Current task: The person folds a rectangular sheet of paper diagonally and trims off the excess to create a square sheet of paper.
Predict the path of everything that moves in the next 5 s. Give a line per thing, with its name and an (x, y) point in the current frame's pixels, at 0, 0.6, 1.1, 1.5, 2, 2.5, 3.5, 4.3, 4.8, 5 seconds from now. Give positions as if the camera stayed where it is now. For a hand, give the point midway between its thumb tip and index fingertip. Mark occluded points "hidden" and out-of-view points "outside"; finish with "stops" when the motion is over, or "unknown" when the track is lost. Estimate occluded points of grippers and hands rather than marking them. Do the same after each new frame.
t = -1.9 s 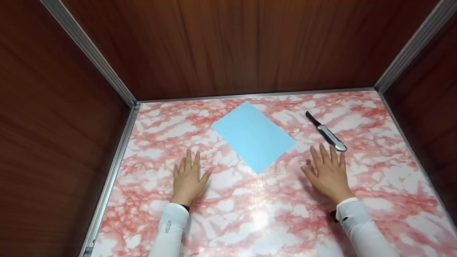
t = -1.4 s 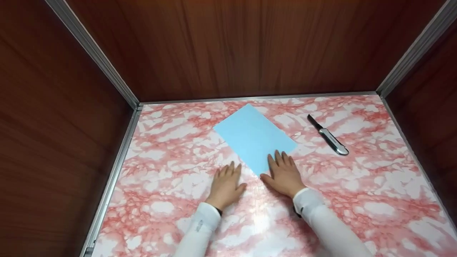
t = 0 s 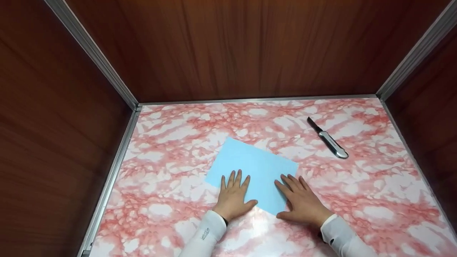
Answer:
light blue sheet of paper: (253, 173) (255, 179) (254, 178) (255, 177) (254, 175) (248, 168) (246, 164) stops
right hand: (280, 195) (282, 198) (282, 197) (282, 194) (285, 185) (297, 175) (295, 168) (288, 165) (289, 166) (292, 168)

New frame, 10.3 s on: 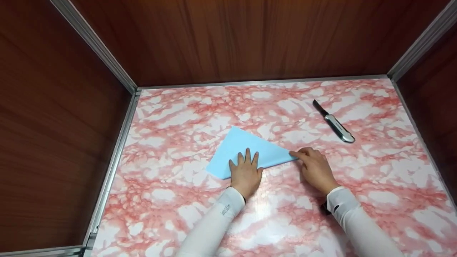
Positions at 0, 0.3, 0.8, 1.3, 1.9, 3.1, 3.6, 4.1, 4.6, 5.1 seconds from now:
right hand: (300, 154) (299, 155) (298, 155) (298, 155) (298, 155) (271, 169) (268, 173) stops

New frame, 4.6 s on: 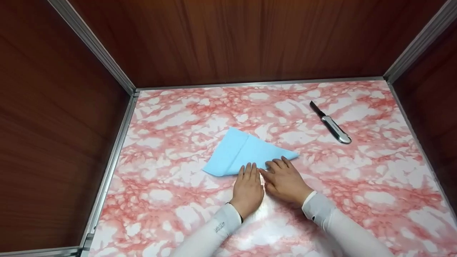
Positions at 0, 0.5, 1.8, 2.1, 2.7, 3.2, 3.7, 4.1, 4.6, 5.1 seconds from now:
right hand: (266, 173) (266, 173) (265, 174) (265, 175) (266, 173) (273, 171) (286, 168) (301, 163) (312, 157) (293, 166)

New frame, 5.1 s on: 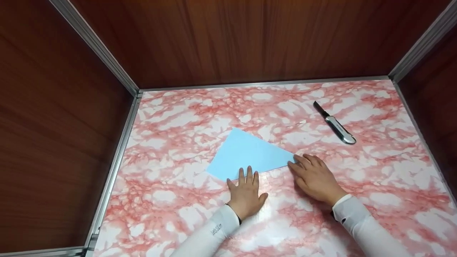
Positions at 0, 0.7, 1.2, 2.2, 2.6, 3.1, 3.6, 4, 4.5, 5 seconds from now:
light blue sheet of paper: (248, 155) (248, 154) (251, 151) (256, 150) (257, 150) (265, 151) (270, 156) stops
right hand: (296, 167) (296, 169) (297, 172) (294, 164) (295, 158) (296, 150) (297, 150) (295, 151) stops

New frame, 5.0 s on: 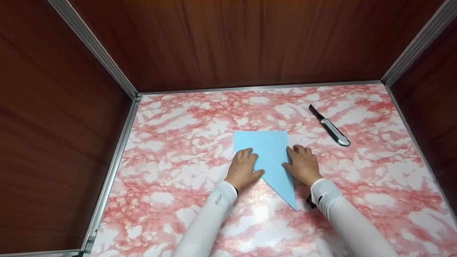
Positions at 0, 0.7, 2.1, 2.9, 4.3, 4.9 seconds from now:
light blue sheet of paper: (268, 158) (269, 157) (276, 142) (273, 141) (279, 157) (282, 165)
left hand: (264, 160) (238, 142) (239, 145) (235, 145) (242, 145) (241, 144)
right hand: (289, 153) (289, 153) (297, 134) (299, 135) (304, 141) (305, 140)

